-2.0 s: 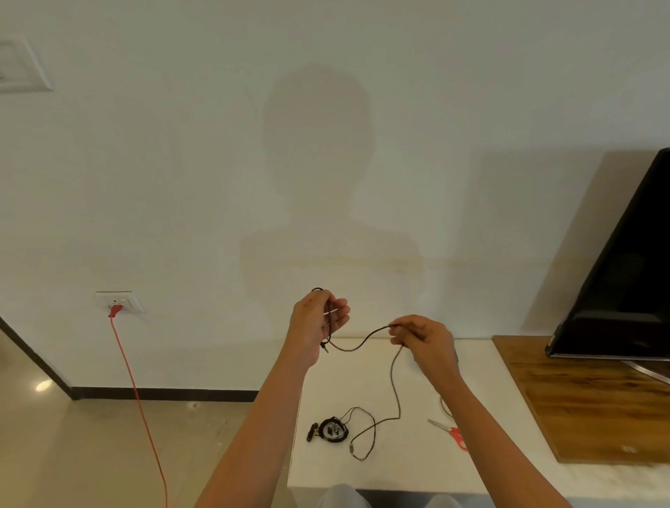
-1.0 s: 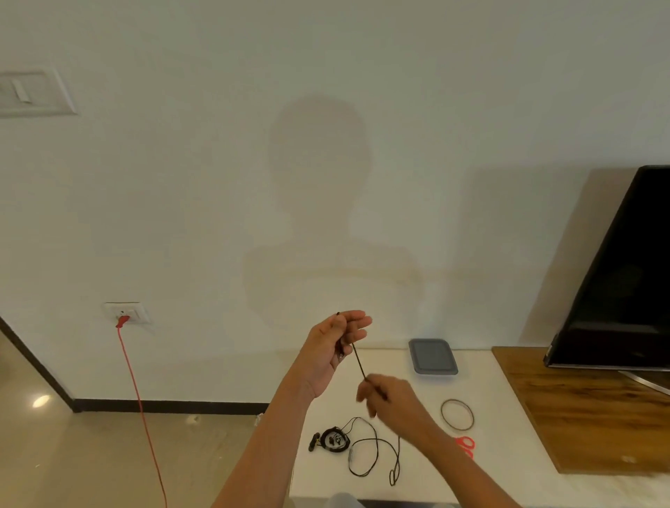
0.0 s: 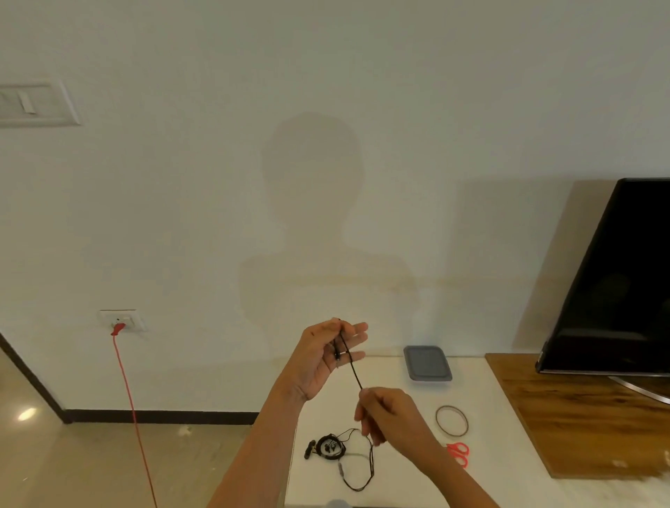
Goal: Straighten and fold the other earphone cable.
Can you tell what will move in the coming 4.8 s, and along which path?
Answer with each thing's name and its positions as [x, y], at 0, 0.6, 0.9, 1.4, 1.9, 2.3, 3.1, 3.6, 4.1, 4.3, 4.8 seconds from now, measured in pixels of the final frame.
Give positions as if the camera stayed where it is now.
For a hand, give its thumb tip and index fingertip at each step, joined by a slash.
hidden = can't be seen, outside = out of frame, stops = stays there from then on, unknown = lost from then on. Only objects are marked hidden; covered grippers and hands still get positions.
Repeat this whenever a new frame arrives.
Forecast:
black earphone cable with earbuds: [358, 381] [370, 371] [351, 360] [372, 372] [350, 358] [365, 351] [370, 370] [345, 345] [370, 363] stops
left hand: [342, 322]/[357, 336] [365, 348]/[388, 370] [339, 320]/[362, 328] [370, 345]/[388, 371] [355, 326]/[372, 345] [362, 326]/[376, 339] [370, 346]/[389, 369] [344, 317]/[360, 333] [371, 338]/[382, 360] [365, 335]/[365, 358] [362, 339]/[366, 363]
right hand: [361, 390]/[357, 421] [370, 321]/[378, 327] [360, 407]/[357, 432] [367, 324]/[377, 337] [369, 370]/[370, 385] [370, 329]/[371, 340] [377, 326]/[382, 333] [368, 397]/[361, 414] [380, 327]/[373, 332] [381, 351]/[364, 355] [380, 356]/[375, 367]

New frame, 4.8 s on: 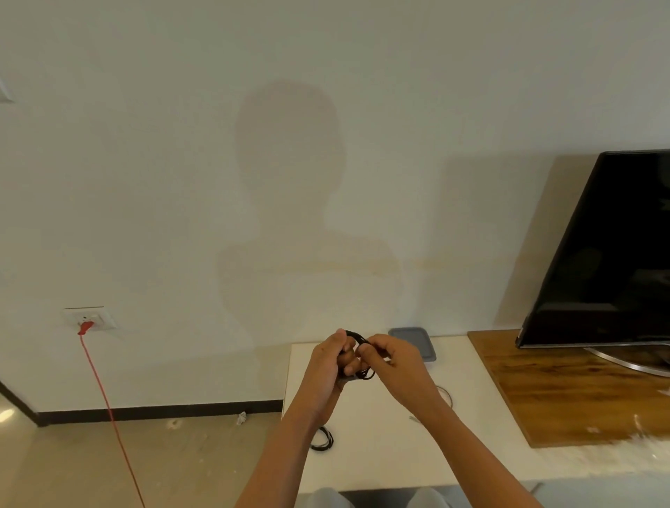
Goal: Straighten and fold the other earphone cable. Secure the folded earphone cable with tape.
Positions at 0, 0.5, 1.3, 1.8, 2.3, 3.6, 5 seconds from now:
black earphone cable with earbuds: [357, 356] [362, 371] [373, 392] [367, 395] [364, 368] [357, 394] [369, 407]
thin roll of tape: [440, 399] [440, 399] [440, 399] [429, 391] [380, 360] [372, 379] [379, 393]
left hand: [343, 330]/[348, 355] [350, 340]/[371, 366] [364, 376]/[370, 388] [359, 377]/[364, 387] [368, 344]/[364, 371] [355, 340]/[367, 360] [371, 352]/[391, 373]
right hand: [362, 345]/[357, 357] [374, 356]/[370, 359] [412, 398]/[410, 397] [423, 401]/[423, 405] [393, 359]/[382, 361] [393, 410]/[377, 396] [393, 409]/[373, 404]

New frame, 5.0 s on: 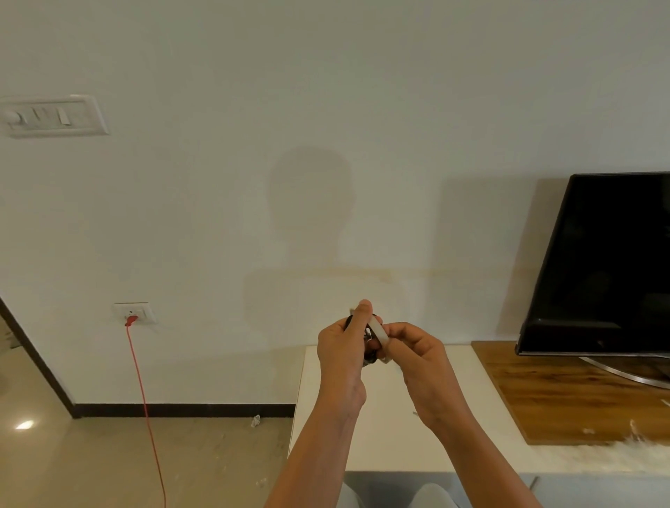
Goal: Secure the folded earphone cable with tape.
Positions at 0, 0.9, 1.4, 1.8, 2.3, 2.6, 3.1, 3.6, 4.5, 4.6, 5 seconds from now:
black earphone cable with earbuds: [366, 341] [362, 340] [365, 349] [357, 343] [364, 354] [359, 345] [326, 321] [340, 327] [349, 323] [348, 322] [343, 322]
thin roll of tape: [374, 333] [377, 333] [383, 340] [373, 342] [373, 339] [368, 336] [384, 361] [371, 354] [373, 360] [372, 358] [367, 355]
left hand: [369, 302]/[383, 320] [373, 307]/[380, 325] [363, 310]/[382, 330] [361, 310]/[377, 328] [358, 311]/[381, 326] [363, 310]/[378, 325] [367, 330]/[356, 322] [356, 318]/[357, 338] [358, 323]/[354, 335] [356, 321]/[352, 336] [351, 317]/[350, 335]
right hand: [383, 340]/[368, 335] [387, 339]/[374, 335] [388, 339]/[377, 341] [381, 337]/[368, 342] [382, 344]/[374, 351] [373, 341]/[368, 347] [394, 344]/[383, 354] [388, 337]/[369, 346] [382, 340]/[372, 353] [383, 339]/[369, 350] [379, 340]/[361, 344]

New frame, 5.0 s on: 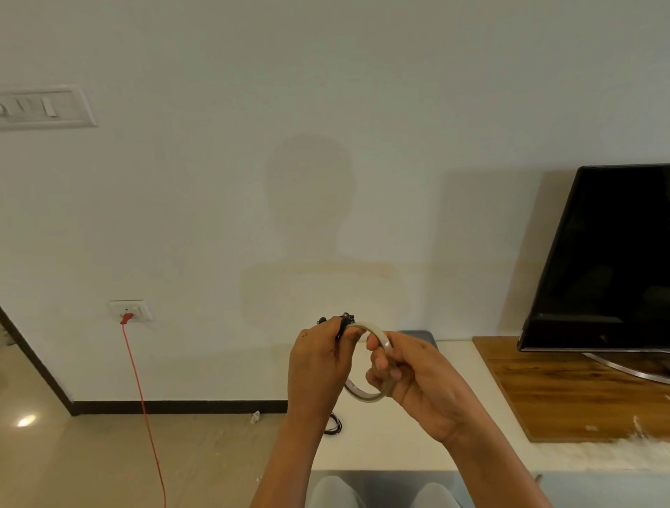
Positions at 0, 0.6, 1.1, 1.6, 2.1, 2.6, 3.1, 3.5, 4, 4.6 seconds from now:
black earphone cable with earbuds: [343, 325] [342, 329] [350, 328] [352, 325] [351, 324] [350, 323] [346, 320] [345, 321] [343, 333] [337, 339]
left hand: [351, 320]/[350, 338] [370, 336]/[358, 340] [359, 318]/[348, 344] [357, 319]/[350, 341] [356, 317]/[349, 337] [354, 313]/[348, 334] [356, 318]/[345, 331] [350, 314]/[346, 332] [352, 323]/[351, 352] [359, 326]/[355, 356]
right hand: [381, 344]/[362, 350] [387, 342]/[373, 362] [383, 345]/[372, 355] [384, 345]/[371, 355] [385, 341]/[372, 354] [385, 344]/[368, 353] [385, 341]/[379, 364] [385, 344]/[374, 359] [381, 345]/[362, 353] [393, 347]/[382, 368]

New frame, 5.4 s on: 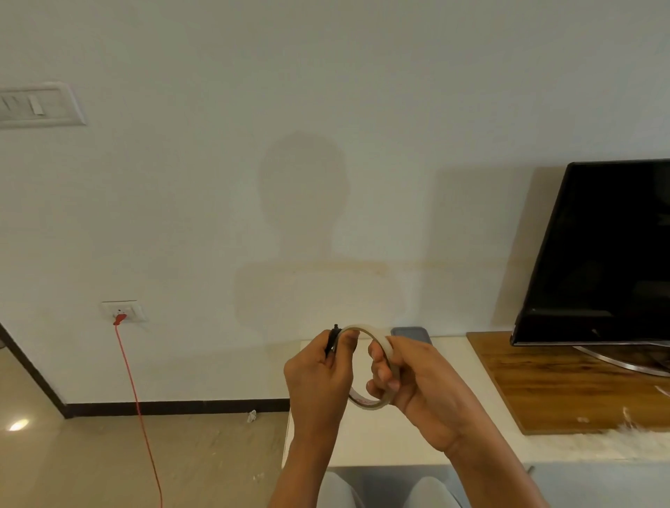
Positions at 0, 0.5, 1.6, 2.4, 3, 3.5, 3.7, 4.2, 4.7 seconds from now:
black earphone cable with earbuds: [333, 338] [336, 330] [323, 325] [326, 330] [334, 337] [332, 323] [342, 320] [340, 329] [336, 334]
thin roll of tape: [367, 366] [370, 361] [359, 339] [361, 340] [359, 336] [382, 359] [378, 361] [384, 358] [378, 354]
left hand: [353, 330]/[352, 354] [353, 321]/[347, 348] [337, 307]/[340, 340] [340, 311]/[345, 343] [338, 311]/[352, 346] [368, 327]/[363, 321] [364, 315]/[364, 326] [356, 312]/[361, 337] [342, 316]/[358, 342]
right hand: [383, 348]/[366, 362] [385, 340]/[384, 369] [372, 326]/[376, 315] [371, 326]/[372, 313] [364, 336]/[377, 321] [379, 328]/[384, 325] [375, 326]/[386, 329] [373, 323]/[385, 323] [381, 325]/[389, 321]

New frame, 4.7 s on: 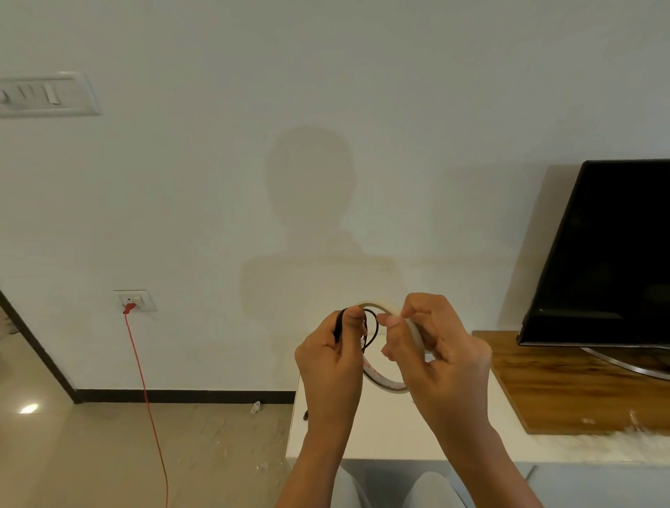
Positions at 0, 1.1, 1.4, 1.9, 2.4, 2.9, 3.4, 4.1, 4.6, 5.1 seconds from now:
black earphone cable with earbuds: [347, 326] [348, 332] [342, 321] [348, 320] [344, 324] [341, 317] [352, 314] stops
thin roll of tape: [388, 347] [381, 340] [388, 355] [397, 346] [391, 344] [385, 344] [393, 348] [400, 348] stops
left hand: [353, 308]/[368, 334] [351, 311]/[366, 340] [379, 322]/[376, 327] [367, 307]/[364, 335] [361, 309]/[366, 340] [364, 309]/[363, 326] [376, 308]/[376, 313] [382, 310]/[379, 314] [384, 312]/[380, 316] [386, 314]/[378, 313]
right hand: [393, 317]/[400, 314] [397, 323]/[405, 323] [396, 328]/[403, 329] [398, 316]/[401, 311] [399, 316]/[407, 314] [397, 326]/[407, 336] [399, 327]/[405, 329] [407, 325]/[417, 338] [410, 324]/[411, 323] [408, 325]/[408, 325]

